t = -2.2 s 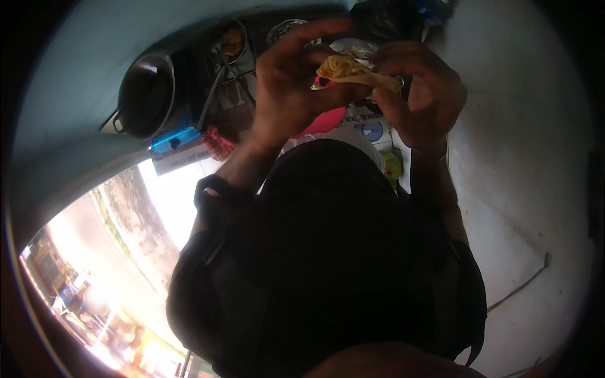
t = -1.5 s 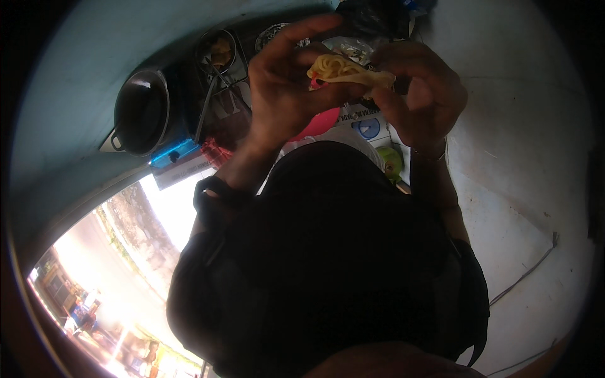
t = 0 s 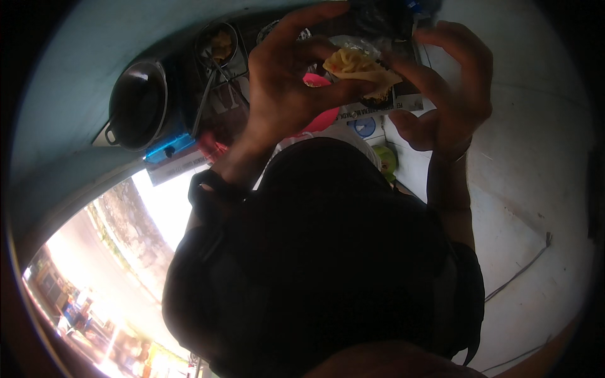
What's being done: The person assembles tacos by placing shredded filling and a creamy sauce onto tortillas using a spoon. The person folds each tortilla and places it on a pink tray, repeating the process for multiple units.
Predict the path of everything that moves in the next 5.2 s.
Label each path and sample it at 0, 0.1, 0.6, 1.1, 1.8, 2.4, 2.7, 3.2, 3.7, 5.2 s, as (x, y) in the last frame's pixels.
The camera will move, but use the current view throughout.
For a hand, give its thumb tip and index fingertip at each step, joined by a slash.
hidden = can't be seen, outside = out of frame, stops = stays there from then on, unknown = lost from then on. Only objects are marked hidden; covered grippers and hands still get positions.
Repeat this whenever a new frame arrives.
noodle-filled rolled tortilla: (359, 70) (357, 71) (353, 66) (350, 62) (349, 67) (348, 69) (338, 65) (340, 45) (335, 43) (303, 94)
left hand: (361, 85)/(331, 4) (360, 88)/(333, 9) (361, 87)/(329, 8) (360, 89)/(325, 3) (360, 90)/(322, 6) (355, 90)/outside (357, 86)/outside (336, 47)/(303, 1) (332, 45)/outside (270, 145)/(264, 135)
right hand: (386, 110)/(398, 55) (394, 105)/(401, 51) (381, 78)/(385, 61) (380, 68)/(384, 59) (377, 72)/(381, 60) (372, 79)/(376, 54) (368, 70)/(372, 54) (372, 57)/(366, 47) (363, 45)/(360, 40) (301, 95)/(306, 91)

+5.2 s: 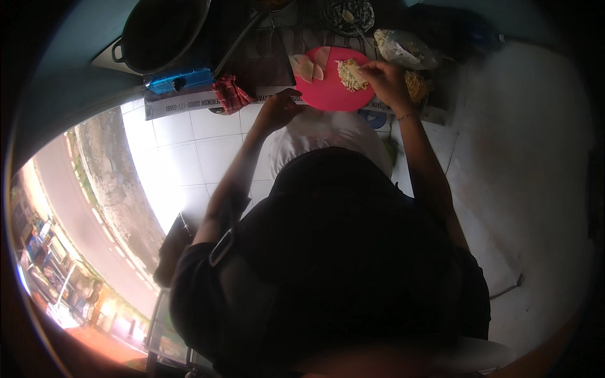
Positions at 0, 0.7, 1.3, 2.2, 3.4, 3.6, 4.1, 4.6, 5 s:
noodle-filled rolled tortilla: (364, 72) (316, 86) (309, 72) (343, 75) (322, 48) stops
thin flat tortilla: hidden hidden hidden (324, 76) (320, 77) (330, 74) (397, 80) (434, 88) (450, 96)
left hand: (303, 109)/(298, 96) (297, 155)/(291, 148) (298, 150)/(291, 144) (323, 91)/(324, 75) (320, 77)/(322, 72) (332, 83)/(335, 64) (390, 73)/(405, 55) (430, 87)/(441, 75) (448, 95)/(453, 73)
right hand: (360, 71)/(363, 69) (316, 87)/(318, 87) (309, 73)/(312, 72) (347, 70)/(349, 70) (337, 62)/(335, 49) (358, 80)/(357, 62) (406, 102)/(419, 80) (442, 103)/(465, 87) (454, 102)/(480, 85)

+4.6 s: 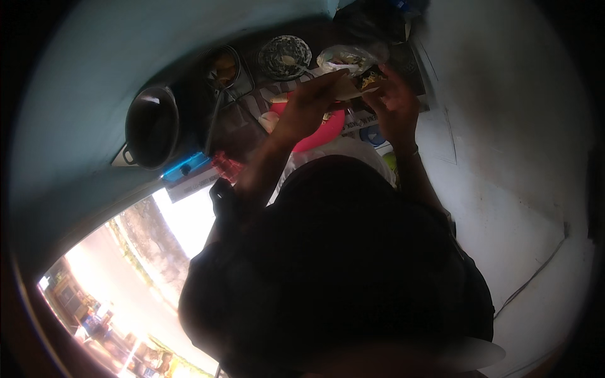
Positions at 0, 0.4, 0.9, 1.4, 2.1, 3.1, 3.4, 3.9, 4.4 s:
thin flat tortilla: (346, 89) (360, 87) (359, 88) (351, 85) (349, 87) (358, 94) (351, 95) (351, 108) (357, 115)
left hand: (337, 91)/(345, 73) (353, 88)/(351, 63) (349, 90)/(342, 59) (341, 85)/(330, 57) (339, 90)/(335, 77) (339, 94)/(337, 77) (348, 91)/(340, 66) (346, 103)/(338, 85) (353, 108)/(355, 102)
right hand: (364, 97)/(377, 66) (371, 88)/(386, 53) (367, 87)/(381, 48) (370, 95)/(379, 53) (367, 85)/(376, 47) (378, 97)/(383, 42) (370, 118)/(370, 68) (394, 108)/(397, 105) (399, 97)/(404, 97)

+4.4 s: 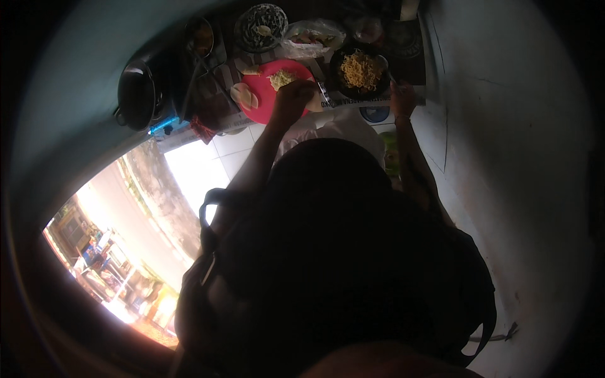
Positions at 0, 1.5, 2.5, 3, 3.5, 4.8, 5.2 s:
thin flat tortilla: (313, 101) (299, 98) (300, 100) (313, 108) (340, 101) stops
metal spoon: (389, 73) (376, 84) (381, 78) (369, 93) stops
left hand: (309, 93)/(314, 86) (297, 94)/(300, 88) (296, 97)/(299, 91) (311, 104)/(313, 101) (344, 108)/(348, 103) (338, 100)/(340, 94) (338, 104)/(340, 94)
right hand: (391, 82)/(400, 83) (395, 87)/(389, 86) (393, 85)/(395, 80) (379, 106)/(379, 95) (375, 109)/(369, 94) (372, 106)/(364, 87) (380, 107)/(371, 89)

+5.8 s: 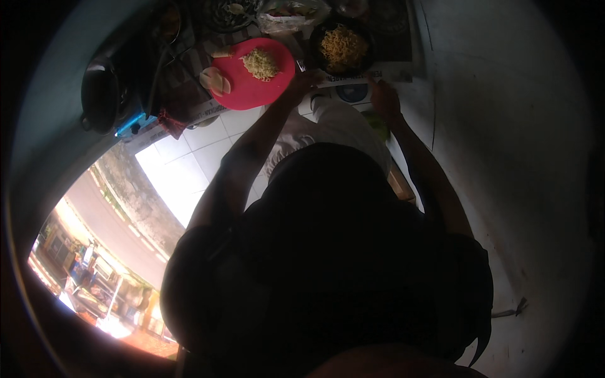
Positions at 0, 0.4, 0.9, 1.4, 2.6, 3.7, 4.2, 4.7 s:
metal spoon: (365, 76) (356, 73) (366, 77) (352, 74) (354, 68) (359, 68) (353, 76) (356, 76)
right hand: (376, 91)/(367, 74) (369, 90)/(363, 75) (377, 90)/(366, 74) (366, 92)/(358, 75) (363, 85)/(355, 66) (367, 82)/(360, 65) (363, 85)/(360, 83) (364, 82)/(363, 80)

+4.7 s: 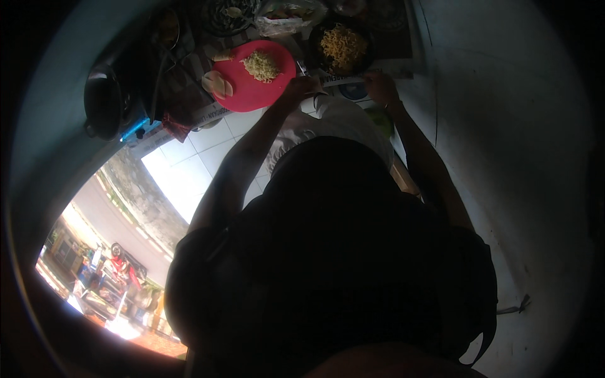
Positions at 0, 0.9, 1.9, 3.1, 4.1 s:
metal spoon: (356, 75) (366, 70) (363, 71) (365, 66) (368, 68)
left hand: (312, 86)/(317, 81) (308, 92)/(313, 84) (300, 82)/(305, 77) stops
right hand: (365, 80)/(364, 78) (378, 76)/(380, 72) (371, 74)/(375, 71) (376, 75)/(375, 69) (383, 66)/(386, 67)

